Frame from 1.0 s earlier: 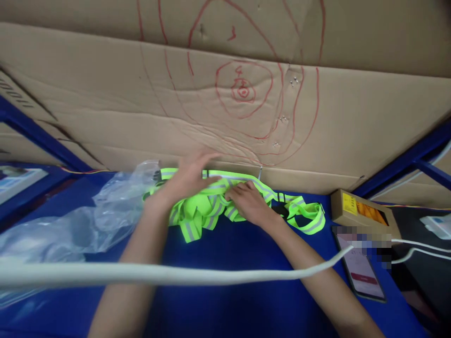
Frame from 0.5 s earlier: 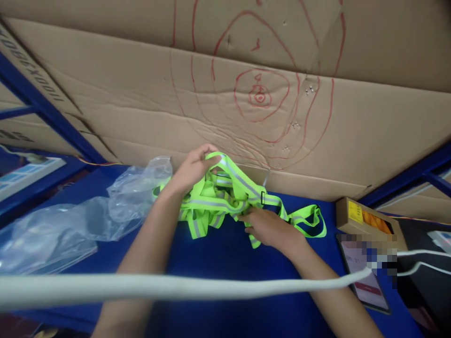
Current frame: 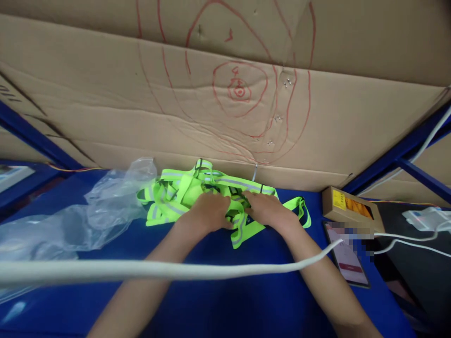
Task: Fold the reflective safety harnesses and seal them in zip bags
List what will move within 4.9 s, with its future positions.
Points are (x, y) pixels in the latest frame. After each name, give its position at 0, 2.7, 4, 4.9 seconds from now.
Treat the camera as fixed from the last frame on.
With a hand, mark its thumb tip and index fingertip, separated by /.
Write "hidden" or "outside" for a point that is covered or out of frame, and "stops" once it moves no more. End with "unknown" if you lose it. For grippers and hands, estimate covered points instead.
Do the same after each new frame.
neon green reflective harness with black buckle: (241, 207) (213, 143) (227, 236) (271, 213)
right hand: (248, 208)/(244, 195) (210, 236)/(201, 220) (307, 174)/(308, 168) (385, 150)/(385, 147)

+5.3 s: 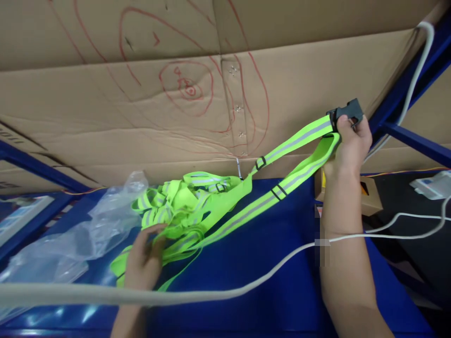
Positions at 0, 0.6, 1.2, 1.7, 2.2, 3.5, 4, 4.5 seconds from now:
neon green reflective harness with black buckle: (233, 207) (253, 225) (260, 220) (248, 200) (256, 214) hidden (270, 212) (240, 208)
left hand: (167, 237)/(166, 230) (225, 241)/(226, 228) (234, 211)/(230, 205) (168, 229)/(173, 218) (198, 232)/(200, 226) (217, 244)/(224, 227) (194, 254)/(202, 237) (114, 251)/(119, 237)
right hand: (342, 117)/(346, 115) (342, 115)/(337, 110) (381, 108)/(377, 107) (399, 112)/(391, 109) (347, 112)/(347, 112) unknown

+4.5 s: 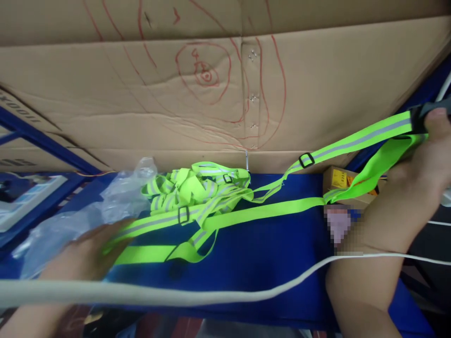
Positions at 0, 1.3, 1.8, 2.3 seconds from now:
neon green reflective harness with black buckle: (250, 199) hidden (222, 191) (222, 204)

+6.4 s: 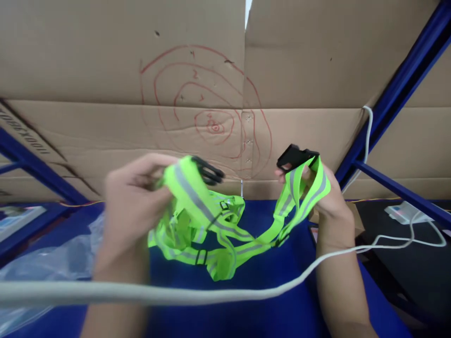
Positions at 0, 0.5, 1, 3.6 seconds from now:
neon green reflective harness with black buckle: (236, 239) (248, 231) (250, 228) (220, 204)
left hand: (191, 176)/(185, 166) (227, 182)/(219, 177) (229, 179)/(219, 180) unknown
right hand: (298, 168)/(287, 164) (272, 182)/(271, 189) unknown

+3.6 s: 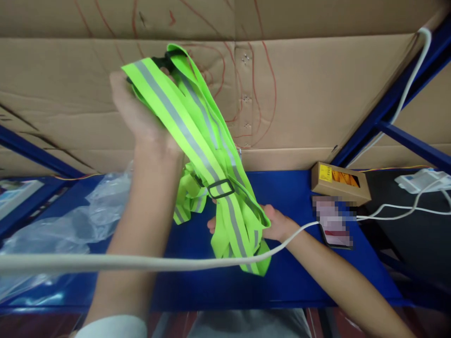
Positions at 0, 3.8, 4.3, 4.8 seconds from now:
neon green reflective harness with black buckle: (211, 174) (231, 243) (234, 243) (256, 226)
right hand: (262, 211)/(217, 212) (273, 201)/(275, 202) (251, 238)/(243, 218) (265, 231)/(254, 219)

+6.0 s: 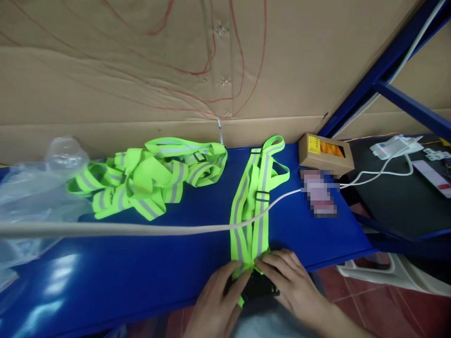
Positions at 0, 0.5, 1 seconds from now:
left hand: (229, 295)/(249, 273) (246, 263)/(245, 250) (257, 291)/(254, 277)
right hand: (265, 287)/(255, 263) (267, 260)/(260, 249) (271, 295)/(266, 272)

